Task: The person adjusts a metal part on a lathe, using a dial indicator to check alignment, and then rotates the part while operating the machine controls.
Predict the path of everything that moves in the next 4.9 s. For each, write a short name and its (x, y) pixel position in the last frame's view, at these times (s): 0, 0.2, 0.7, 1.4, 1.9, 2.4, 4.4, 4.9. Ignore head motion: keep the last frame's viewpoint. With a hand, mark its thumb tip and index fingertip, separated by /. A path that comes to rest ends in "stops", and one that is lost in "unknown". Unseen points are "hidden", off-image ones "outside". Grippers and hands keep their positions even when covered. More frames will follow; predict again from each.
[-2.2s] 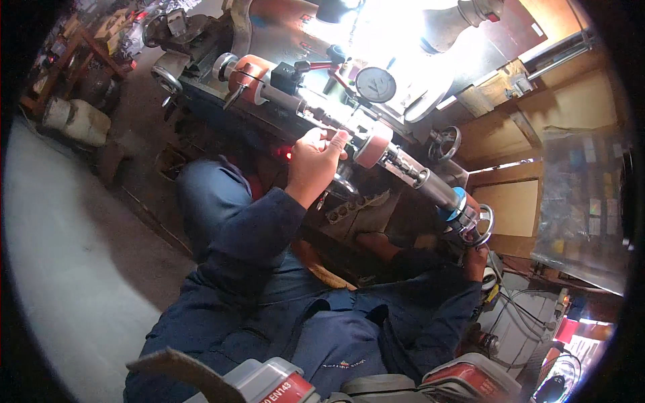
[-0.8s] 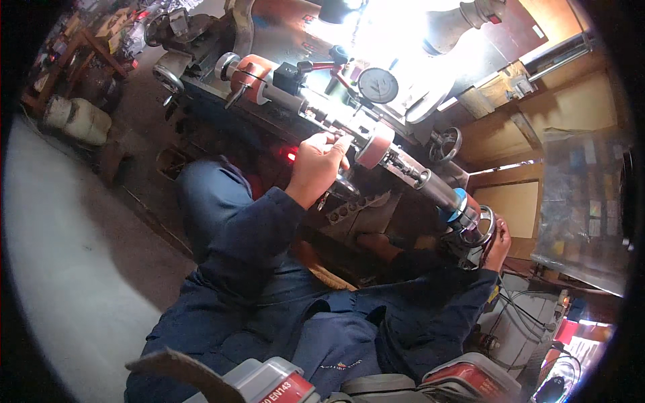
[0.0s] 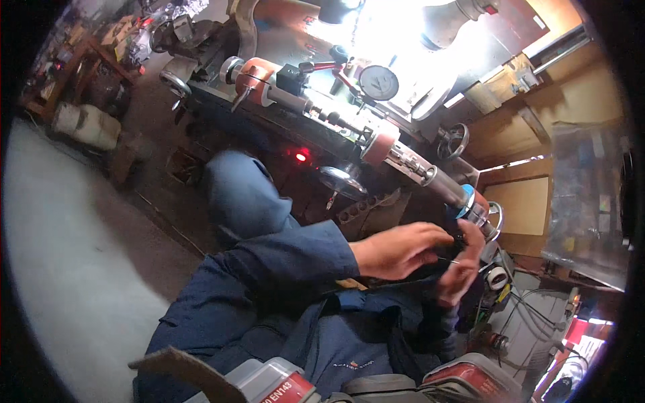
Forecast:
short steel camshaft: (339, 121) (339, 121) (326, 119) (310, 115) (319, 115) (331, 120) (356, 130) (359, 131)
left hand: (432, 261)/(446, 245) (429, 254)/(440, 245) (357, 127)/(357, 121) (360, 132)/(354, 130) (370, 132)/(357, 134) (370, 134)/(360, 137) (349, 112)/(345, 106) (350, 111)/(345, 105)
right hand: (477, 259)/(467, 224) (439, 252)/(448, 202) (497, 208)/(499, 205) (491, 227)/(497, 227) (491, 226)/(494, 229) (492, 227)/(496, 229) (500, 214)/(497, 209) (501, 235)/(496, 233)

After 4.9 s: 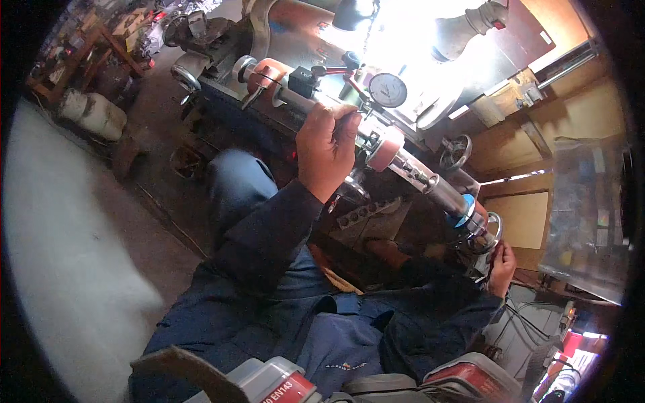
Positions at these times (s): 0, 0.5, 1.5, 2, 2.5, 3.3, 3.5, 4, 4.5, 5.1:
short steel camshaft: (362, 137) (361, 137) (333, 119) (334, 120) (334, 120) (333, 116) (333, 117) (352, 130) (356, 130) (344, 126)
left hand: (355, 116)/(350, 110) (358, 116)/(355, 108) (366, 130)/(363, 127) (369, 139)/(363, 139) (372, 137)/(364, 138) (374, 135)/(364, 136) (374, 140)/(365, 139) (339, 109)/(338, 108) (345, 110)/(343, 105) (301, 78)/(301, 83)
right hand: (497, 244)/(492, 242) (481, 230)/(477, 227) (490, 249)/(486, 244) (481, 253)/(480, 240) (481, 253)/(481, 242) (483, 253)/(482, 240) (490, 254)/(487, 241) (500, 246)/(496, 242) (486, 231)/(481, 226) (486, 230)/(484, 228)

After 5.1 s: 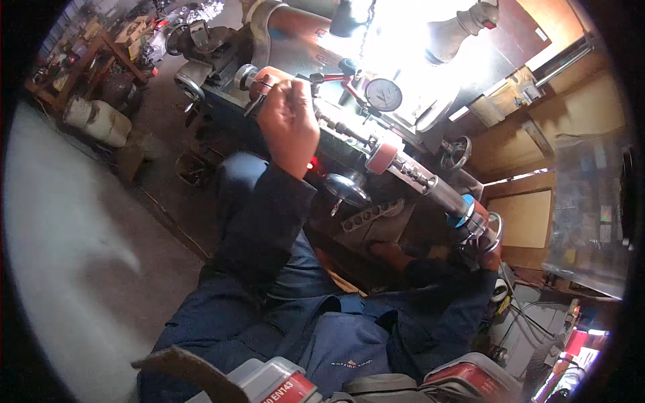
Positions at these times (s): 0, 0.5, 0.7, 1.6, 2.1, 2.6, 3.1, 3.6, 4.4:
dial indicator on red-armed magnetic stand: (355, 87) (357, 83) (350, 84) (469, 278) (480, 291) (479, 320) (475, 316) (479, 316) hidden
left hand: (303, 85)/(302, 90) (317, 84)/(313, 59) (320, 91)/(315, 68) (438, 255)/(433, 237) (475, 300)/(479, 286) (414, 272)/(402, 274) (397, 271)/(399, 263) (381, 270)/(381, 272) (401, 281)/(405, 275)
right hand: (489, 231)/(487, 230) (492, 241)/(489, 238) (494, 227)/(491, 221) (454, 280)/(477, 256) (456, 295)/(463, 284) (463, 323)/(466, 325) (460, 322)/(466, 325) (456, 320)/(457, 320) (486, 299)/(485, 296)

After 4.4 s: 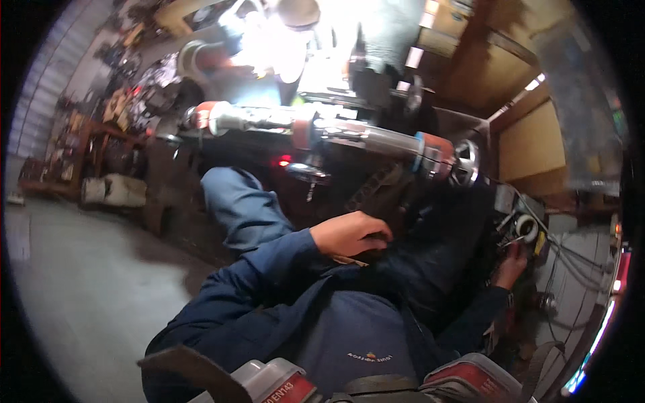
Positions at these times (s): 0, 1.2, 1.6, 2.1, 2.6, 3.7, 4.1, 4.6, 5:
short steel camshaft: hidden (277, 123) (285, 123) (285, 122) (286, 128) (298, 145) (297, 146) (298, 145) (290, 141)
left hand: (382, 245)/(388, 238) (263, 114)/(265, 104) (262, 115)/(263, 107) (263, 119)/(264, 111) (260, 125)/(258, 118) (257, 138)/(255, 128) stops
right hand: (513, 240)/(512, 237) (291, 117)/(300, 109) (292, 119)/(300, 112) (290, 122)/(298, 116) (292, 135)/(296, 122) (293, 145)/(286, 129) stops

